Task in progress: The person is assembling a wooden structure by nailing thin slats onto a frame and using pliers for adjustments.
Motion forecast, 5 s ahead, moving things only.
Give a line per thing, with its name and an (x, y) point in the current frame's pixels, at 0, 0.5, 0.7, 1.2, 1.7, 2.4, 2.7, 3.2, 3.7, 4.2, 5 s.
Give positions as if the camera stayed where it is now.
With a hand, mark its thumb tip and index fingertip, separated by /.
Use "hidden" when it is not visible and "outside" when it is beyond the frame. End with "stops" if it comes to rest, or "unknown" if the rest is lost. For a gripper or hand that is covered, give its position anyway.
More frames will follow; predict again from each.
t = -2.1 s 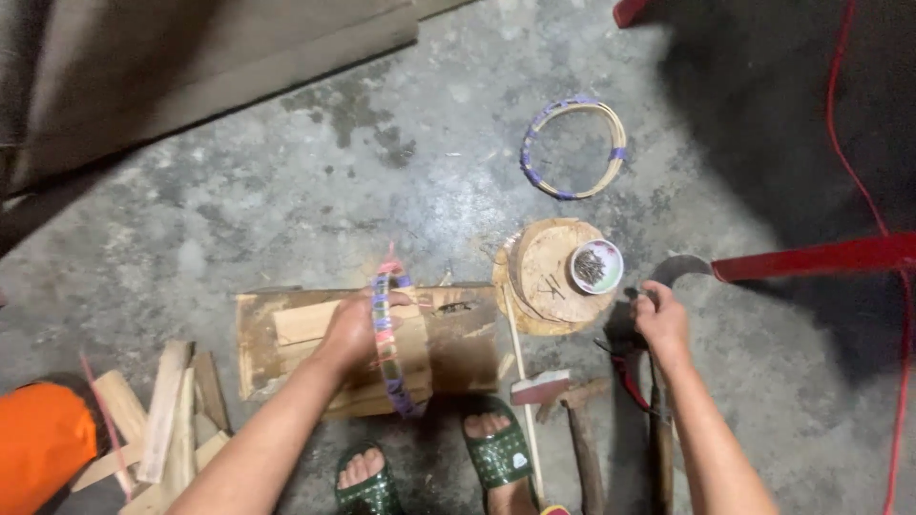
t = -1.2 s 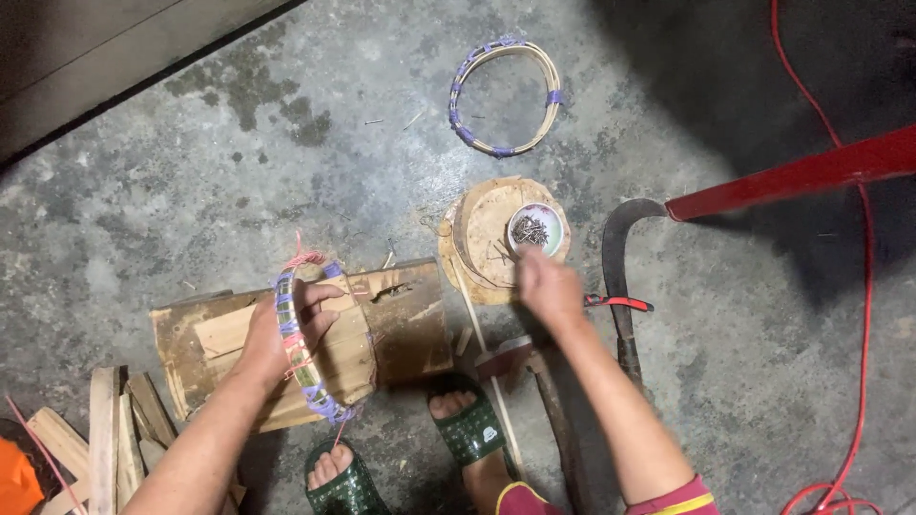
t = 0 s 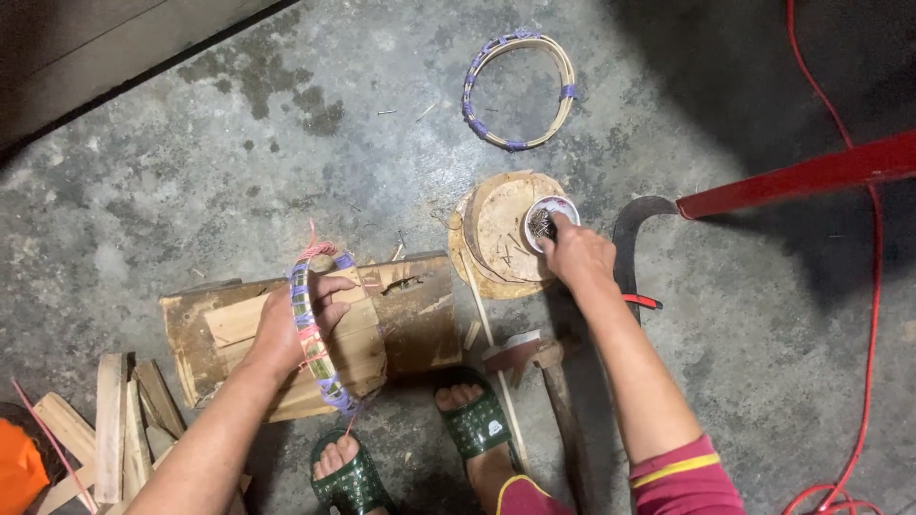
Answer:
wooden slat frame with taped hoop: (326, 340) (325, 339) (328, 341) (337, 334) (356, 327) (355, 326) (355, 324) (355, 323) (366, 325) (353, 326) (352, 341)
thin wooden slat: (272, 313) (274, 310) (276, 312) (278, 307) (290, 303) (289, 300) (295, 297) (296, 293) (301, 294) (303, 296) (277, 307)
left hand: (347, 308)/(351, 284) (348, 310)/(350, 287) (348, 310)/(348, 287) (354, 309)/(351, 285) (359, 304)/(365, 279) (365, 301)/(365, 293) (358, 296)/(360, 296) (355, 293)/(357, 296) (368, 294)/(361, 279) (351, 279)/(348, 279) (363, 292)/(343, 273)
right hand: (548, 238)/(556, 218) (514, 268)/(515, 261) (506, 272)/(507, 258) (507, 268)/(508, 270) (416, 283)/(411, 280) (368, 273)/(351, 273) (393, 255)/(384, 253) (371, 270)/(369, 275) (372, 281)/(371, 281) (392, 264)/(384, 254) (412, 335)/(402, 315)

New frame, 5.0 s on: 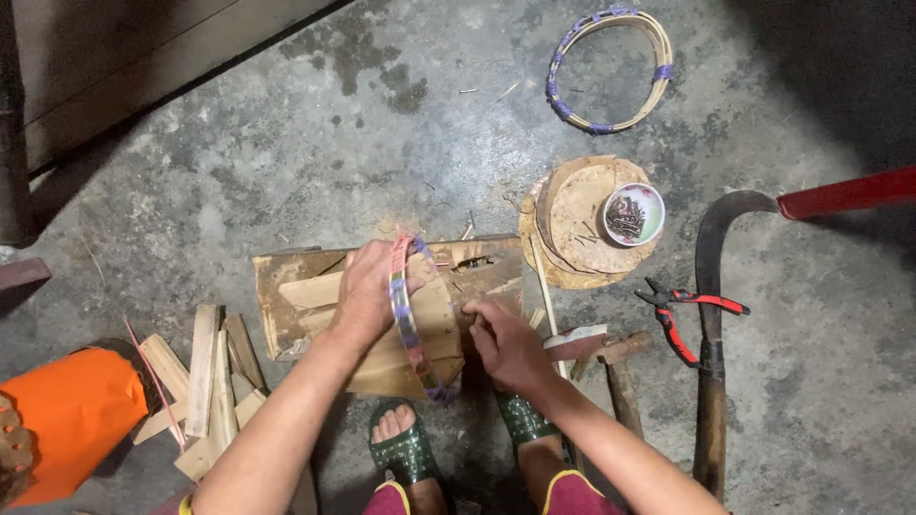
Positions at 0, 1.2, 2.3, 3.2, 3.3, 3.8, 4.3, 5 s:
wooden slat frame with taped hoop: (409, 326) (461, 458) stops
thin wooden slat: (349, 283) outside outside outside outside outside hidden hidden
red-handled pliers: (676, 308) (676, 308) outside outside outside outside outside outside
right hand: (473, 324)/(464, 303) (667, 376)/(681, 348) outside outside outside outside outside outside

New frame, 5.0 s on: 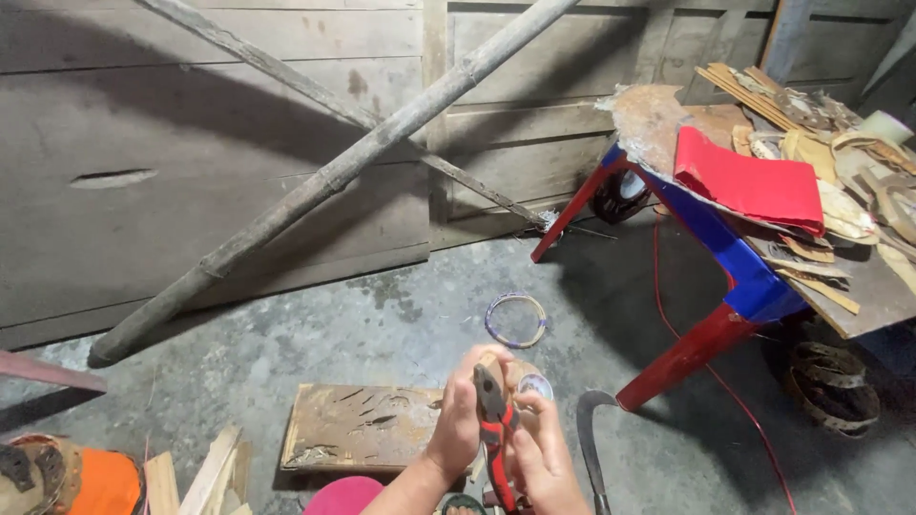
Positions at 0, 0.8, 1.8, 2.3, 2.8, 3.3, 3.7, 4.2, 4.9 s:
thin wooden slat: (485, 408) (473, 377) (483, 413) (481, 407) (480, 417) (469, 404) (466, 405) (470, 409) (468, 452)
red-handled pliers: (495, 421) (508, 386) (507, 425) (503, 430) (506, 431) (485, 423) (484, 417) (494, 430) (495, 418)
left hand: (467, 380)/(512, 359) (503, 379)/(497, 345) (463, 391)/(513, 356) (455, 380)/(510, 349) (452, 394)/(513, 352) (459, 375)/(496, 343) (446, 385)/(502, 349) (486, 392)/(499, 372) (457, 377)/(495, 384)
right hand: (517, 435)/(518, 400) (490, 448)/(507, 400) (513, 465)/(493, 456) (508, 485)/(497, 460) (533, 458)/(520, 476) (488, 474)/(491, 475) (467, 501)/(473, 426) (481, 493)/(489, 442) (489, 473)/(506, 411)

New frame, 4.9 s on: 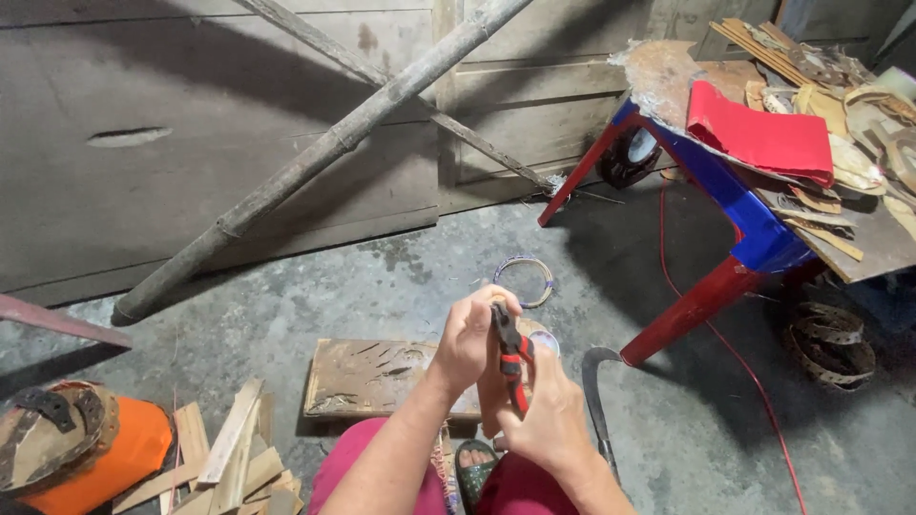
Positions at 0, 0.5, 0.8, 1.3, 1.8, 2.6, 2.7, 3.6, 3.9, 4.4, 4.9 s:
thin wooden slat: (492, 375) (453, 412) (457, 406) (482, 371) (509, 363) (499, 341) (506, 337) (495, 317) (489, 331) (498, 340) (501, 342)
red-handled pliers: (512, 355) (544, 362) (578, 345) (538, 398) (511, 379) (504, 382) (506, 388) (554, 361) (506, 399) (496, 394) (501, 388)
left hand: (485, 304)/(518, 317) (507, 306)/(527, 349) (484, 305)/(529, 347) (490, 306)/(525, 321) (510, 318)/(527, 313) (500, 325)/(521, 307) (511, 332)/(530, 316) (443, 281)/(471, 270) (463, 293)/(502, 294) (485, 333)/(518, 313) (484, 329)/(515, 313)
right hand: (507, 404)/(523, 348) (578, 375)/(570, 338) (600, 359)/(603, 323) (566, 416)/(563, 392) (537, 389)/(516, 374) (485, 439)/(495, 363) (485, 443)/(508, 368) (566, 415)/(531, 386) (524, 430)/(502, 388) (509, 424)/(490, 382) (511, 399)/(495, 382)

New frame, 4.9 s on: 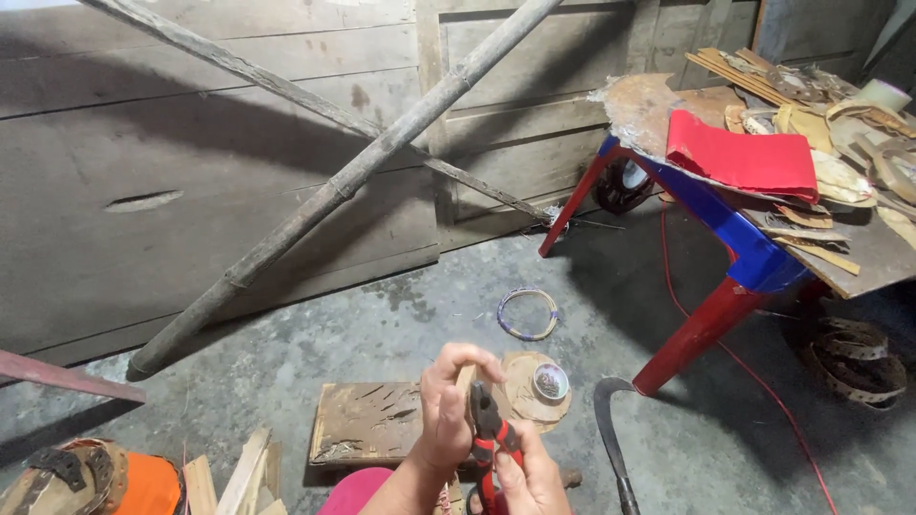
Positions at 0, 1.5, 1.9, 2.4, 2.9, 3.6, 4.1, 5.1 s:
thin wooden slat: (475, 398) (512, 405) (506, 405) (508, 405) (522, 411) (543, 395) (546, 394) (510, 457)
red-handled pliers: (492, 439) (529, 424) (507, 429) (504, 440) (497, 454) (538, 441) (541, 438) (575, 394)
left hand: (455, 387)/(491, 365) (473, 387)/(526, 349) (487, 397)/(513, 344) (489, 397)/(522, 342) (500, 407)/(535, 363) (559, 419)/(552, 358) (555, 412)/(564, 365) (514, 364)/(550, 393)
right hand: (502, 452)/(488, 433) (545, 440)/(532, 412) (520, 446)/(515, 423) (507, 458)/(523, 420) (503, 470)/(500, 448) (532, 482)/(514, 414) (512, 458)/(519, 406) (588, 388)/(593, 368)

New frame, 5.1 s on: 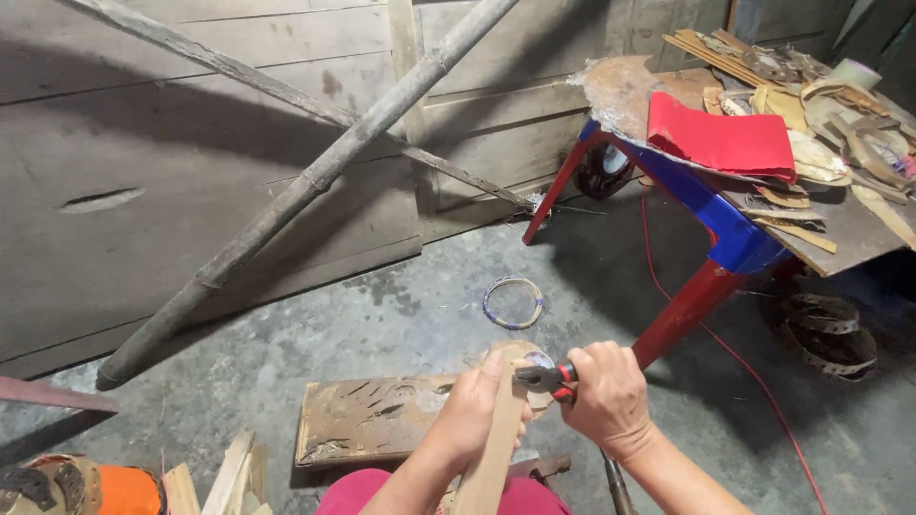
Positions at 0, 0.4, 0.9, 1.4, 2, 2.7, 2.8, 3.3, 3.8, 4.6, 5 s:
thin wooden slat: (492, 446) (489, 449) (497, 390) (499, 392) (495, 400) (458, 466) (459, 467) (469, 482) (467, 481) (461, 480) (456, 493)
red-handled pliers: (555, 381) (556, 376) (550, 419) (549, 425) (572, 435) (590, 431) (582, 428) (579, 424) (569, 439) (543, 438) (554, 447)
left hand: (494, 353)/(531, 380) (494, 350)/(530, 380) (507, 387)/(522, 356) (495, 396)/(526, 368) (491, 407)/(524, 366) (485, 374)/(534, 387) (486, 375)/(536, 389) (505, 389)/(546, 413) (509, 394)/(540, 417) (511, 423)/(533, 410) (512, 453)/(530, 442)
right hand: (568, 374)/(572, 354) (574, 362)/(574, 351) (545, 447)/(549, 400) (526, 444)/(549, 401) (555, 471)/(549, 419) (591, 471)/(586, 407) (584, 471)/(580, 408) (583, 446)/(583, 394) (598, 452)/(580, 419) (557, 481)/(549, 408) (570, 469)/(566, 419)

